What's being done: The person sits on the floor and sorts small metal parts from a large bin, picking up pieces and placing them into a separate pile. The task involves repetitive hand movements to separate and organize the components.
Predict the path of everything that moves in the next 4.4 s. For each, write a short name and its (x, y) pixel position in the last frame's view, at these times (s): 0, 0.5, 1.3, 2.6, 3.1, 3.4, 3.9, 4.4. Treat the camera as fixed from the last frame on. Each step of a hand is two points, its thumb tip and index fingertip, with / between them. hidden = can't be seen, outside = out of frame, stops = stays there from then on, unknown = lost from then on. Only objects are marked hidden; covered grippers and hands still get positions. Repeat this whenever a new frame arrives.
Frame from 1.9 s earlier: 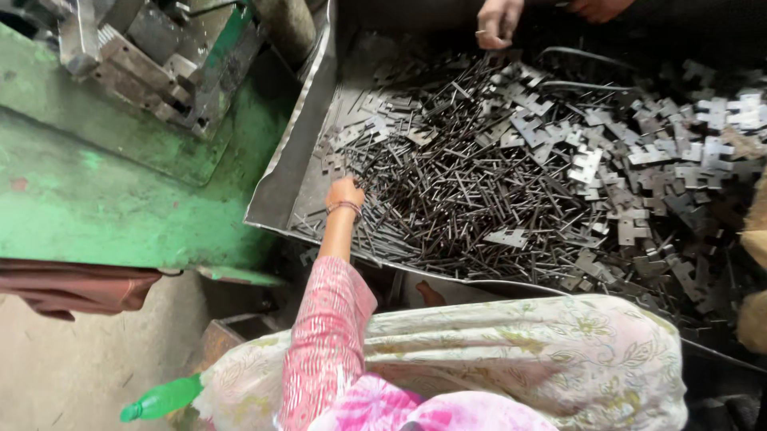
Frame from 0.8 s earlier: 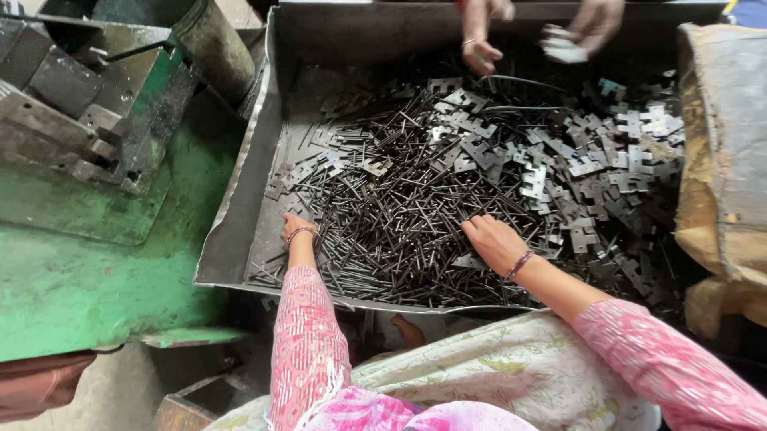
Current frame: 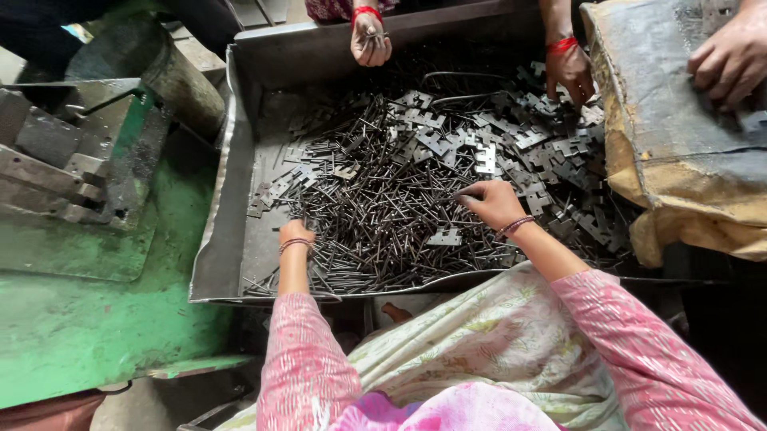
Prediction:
notched metal hinge plate: hidden (404, 231) (407, 241) (409, 240) (421, 244) (411, 235) (415, 234) (420, 236)
notched metal hinge plate: (445, 237) (445, 237) (445, 237) (425, 255) stops
thin metal pin: (457, 194) (411, 236) hidden hidden hidden hidden hidden hidden
left hand: (308, 227)/(304, 225) (419, 242)/(413, 229) (409, 248)/(402, 230) (416, 248)/(420, 234) (414, 248)/(418, 230) (416, 240)/(419, 232) stops
right hand: (464, 200)/(458, 194) (431, 243)/(424, 230) (454, 234)/(452, 222) (417, 242)/(408, 231) (431, 238)/(425, 225) (427, 254)/(423, 229) (429, 251)/(430, 228) (432, 241)/(432, 231)

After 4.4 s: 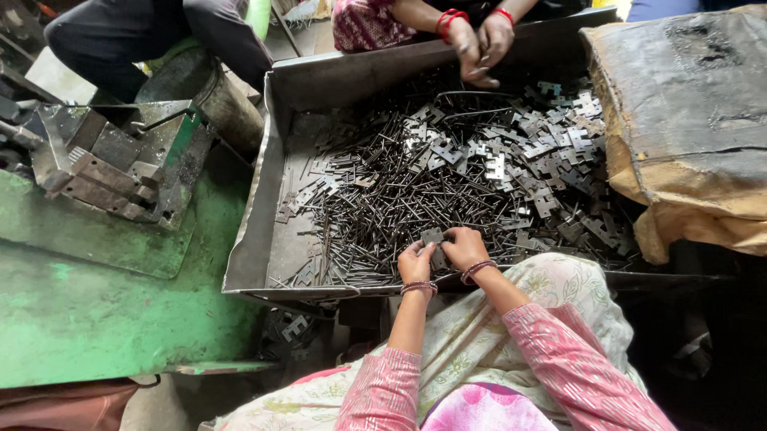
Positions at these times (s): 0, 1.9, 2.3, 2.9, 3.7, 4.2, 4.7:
notched metal hinge plate: hidden (323, 194) (323, 194) (358, 240) (373, 243) (449, 205) hidden
left hand: (433, 242)/(430, 238) (300, 229)/(296, 225) (314, 220)/(302, 209) (350, 236)/(354, 235) (372, 239)/(364, 239) (438, 217)/(444, 202) (437, 217)/(437, 208)

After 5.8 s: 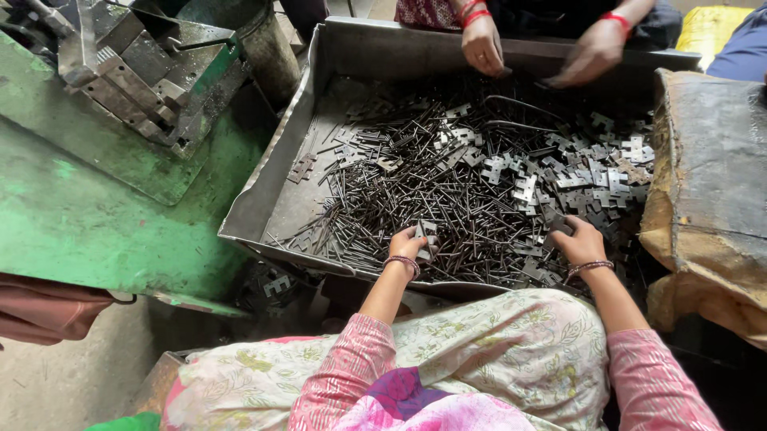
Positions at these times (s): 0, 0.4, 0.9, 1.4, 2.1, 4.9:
notched metal hinge plate: (427, 235) (429, 234) (430, 240) (436, 235) (454, 228) hidden
dark notched metal hinge plate: (558, 224) (477, 221) (434, 230) (441, 238) (455, 230) hidden
left hand: (426, 238)/(428, 229) (433, 239)/(432, 230) (422, 229)/(434, 233) (430, 235)/(437, 228) (457, 241)/(455, 226) (331, 208)/(341, 200)
right hand: (553, 234)/(563, 219) (481, 221)/(469, 208) (443, 248)/(428, 227) (456, 240)/(447, 224) (455, 253)/(471, 215) (762, 170)/outside

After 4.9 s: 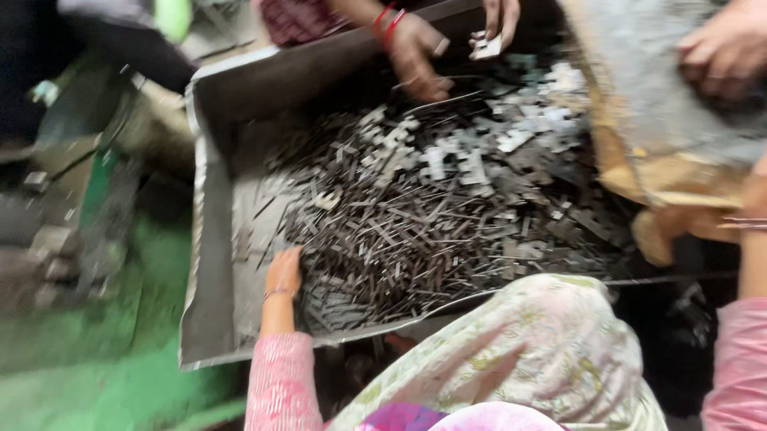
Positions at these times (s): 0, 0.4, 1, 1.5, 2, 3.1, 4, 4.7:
dark notched metal hinge plate: hidden hidden (507, 179) (496, 204) (423, 259) (423, 251) (416, 256) (406, 258)
left hand: (292, 263)/(299, 249) (306, 241)/(311, 230) (400, 250)/(393, 241) (406, 244)/(397, 238) (408, 241)/(404, 235) (414, 248)/(405, 232) (413, 250)/(395, 234) (388, 248)/(397, 235)
right hand: (717, 90)/(737, 51) (598, 232)/(590, 217) (512, 183)/(517, 176) (489, 211)/(499, 205) (434, 274)/(437, 258) (434, 280)/(435, 263) (431, 272)/(435, 257) (426, 285)/(421, 280)

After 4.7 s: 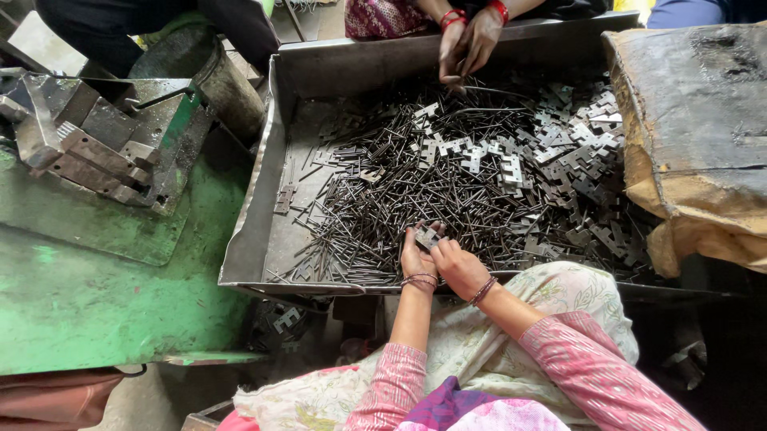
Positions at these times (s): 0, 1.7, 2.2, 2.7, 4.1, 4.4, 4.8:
left hand: (413, 231)/(423, 221) (299, 215)/(296, 212) (298, 212)/(295, 209) (344, 214)/(346, 214) (430, 243)/(429, 231) (429, 241)/(429, 228) (427, 237)/(427, 224)

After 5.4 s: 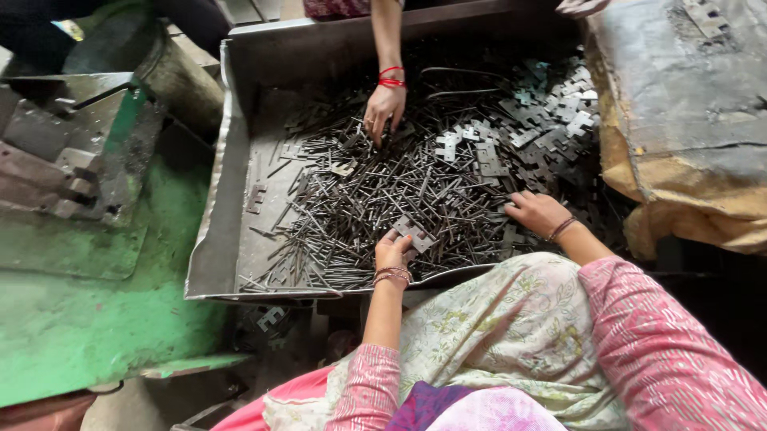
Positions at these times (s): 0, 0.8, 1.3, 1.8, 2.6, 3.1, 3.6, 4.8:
notched metal hinge plate: (412, 235) (410, 235) (410, 234) (412, 234) (411, 239) (419, 230) (418, 235) (420, 220)
dark notched metal hinge plate: hidden hidden (507, 207) (508, 198) (456, 218) (423, 231) (427, 227) (427, 220)
left hand: (409, 236)/(408, 223) (407, 237)/(406, 226) (406, 237)/(405, 225) (409, 236)/(408, 225) (409, 227)/(415, 222) (414, 228)/(418, 225) (409, 229)/(413, 223) (420, 220)/(422, 214)
right hand: (521, 213)/(508, 206) (510, 202)/(509, 194) (508, 214)/(512, 203) (513, 196)/(511, 188) (414, 241)/(410, 233) (436, 266)/(433, 262) (429, 233)/(429, 218) (428, 231)/(427, 223)

